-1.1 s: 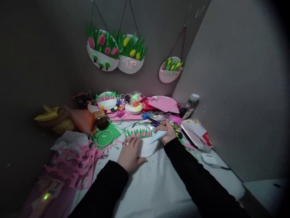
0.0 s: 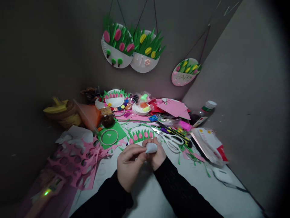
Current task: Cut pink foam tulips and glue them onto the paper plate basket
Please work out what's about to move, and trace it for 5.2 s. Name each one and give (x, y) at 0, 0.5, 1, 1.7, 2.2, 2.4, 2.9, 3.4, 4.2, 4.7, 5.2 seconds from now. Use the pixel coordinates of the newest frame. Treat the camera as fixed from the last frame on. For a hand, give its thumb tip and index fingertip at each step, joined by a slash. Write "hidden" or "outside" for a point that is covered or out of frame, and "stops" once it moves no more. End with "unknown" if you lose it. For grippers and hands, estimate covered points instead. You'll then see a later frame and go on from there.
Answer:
light blue piping bag: (151, 148) (149, 151) (150, 151) (149, 152) (149, 152) (149, 152) (148, 149) (141, 144) (144, 146) (150, 143) (160, 140)
left hand: (146, 152)/(147, 151) (150, 157)/(153, 156) (151, 158)/(152, 159) (150, 159)/(150, 161) (149, 159)/(150, 161) (149, 159)/(150, 162) (139, 152)/(140, 157) (126, 139)/(125, 140) (131, 144)/(129, 147) (103, 135)/(101, 140) (111, 130)/(112, 129)

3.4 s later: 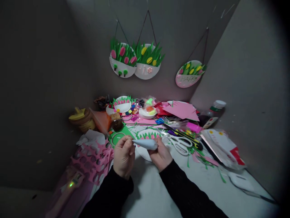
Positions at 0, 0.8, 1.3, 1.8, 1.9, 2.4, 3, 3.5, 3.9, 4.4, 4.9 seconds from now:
light blue piping bag: (147, 144) (150, 146) (157, 145) (166, 142) (168, 142) (172, 146) (172, 146) (171, 145) (171, 146) (172, 147) (169, 144)
left hand: (132, 139)/(132, 140) (137, 144)/(136, 147) (113, 136)/(112, 140) (120, 132)/(122, 131) (122, 132)/(124, 133) (134, 124)/(130, 122) (130, 127)/(132, 130) (133, 130)/(130, 132) (128, 127)/(126, 126) (130, 134)/(130, 133) (116, 129)/(116, 144)
right hand: (158, 136)/(156, 135) (159, 136)/(158, 138) (166, 132)/(166, 140) (181, 124)/(178, 134) (182, 126)/(180, 134) (184, 129)/(181, 138) (185, 128)/(182, 137) (185, 128)/(180, 137) (185, 129)/(180, 137) (186, 128)/(181, 137) (185, 127)/(176, 132)

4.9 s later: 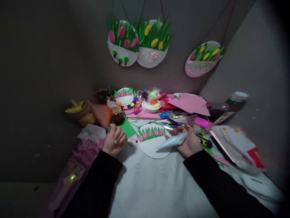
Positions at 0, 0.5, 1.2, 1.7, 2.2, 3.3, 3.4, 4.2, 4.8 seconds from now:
light blue piping bag: (174, 141) (167, 145) (145, 135) (147, 136) (145, 137) (145, 138) (145, 137) (154, 129) (147, 138)
left hand: (115, 125)/(116, 140) (110, 138)/(113, 152) (146, 143)/(147, 143) (145, 141)/(150, 139) (144, 140)/(146, 138) (143, 140)/(145, 139) (143, 140)/(145, 139) (140, 135)/(142, 137) (148, 154)/(151, 153)
right hand: (193, 124)/(183, 129) (184, 123)/(172, 129) (147, 120)/(143, 124) (152, 118)/(151, 133) (151, 116)/(151, 131) (150, 118)/(151, 133) (151, 118)/(150, 133) (165, 109)/(163, 118) (146, 122)/(146, 127)

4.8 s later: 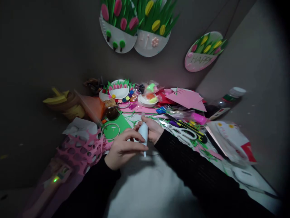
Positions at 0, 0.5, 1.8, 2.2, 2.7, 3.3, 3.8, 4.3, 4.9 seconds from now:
left hand: (145, 151)/(149, 150) (150, 154)/(149, 158) (147, 150)/(148, 154) (147, 150)/(146, 155) (148, 153)/(145, 156) (142, 137)/(143, 133) (138, 136)/(141, 134) stops
right hand: (142, 116)/(142, 121) (140, 118)/(140, 122) (141, 118)/(140, 122) (141, 118)/(140, 121) (140, 118)/(140, 121) (155, 116)/(147, 126) (147, 113)/(145, 128) (148, 114)/(146, 128) (149, 114)/(147, 128)

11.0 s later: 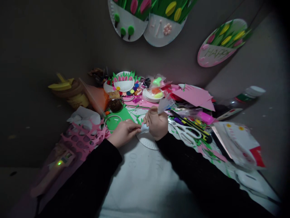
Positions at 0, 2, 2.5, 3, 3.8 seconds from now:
light blue piping bag: (145, 128) (162, 112) (155, 117) (144, 126) (144, 126)
left hand: (141, 130)/(143, 130) (119, 110)/(117, 117) (140, 126)/(142, 116) (143, 136)/(148, 133) (145, 137)/(145, 138)
right hand: (150, 107)/(150, 122) (165, 97)/(165, 101) unknown

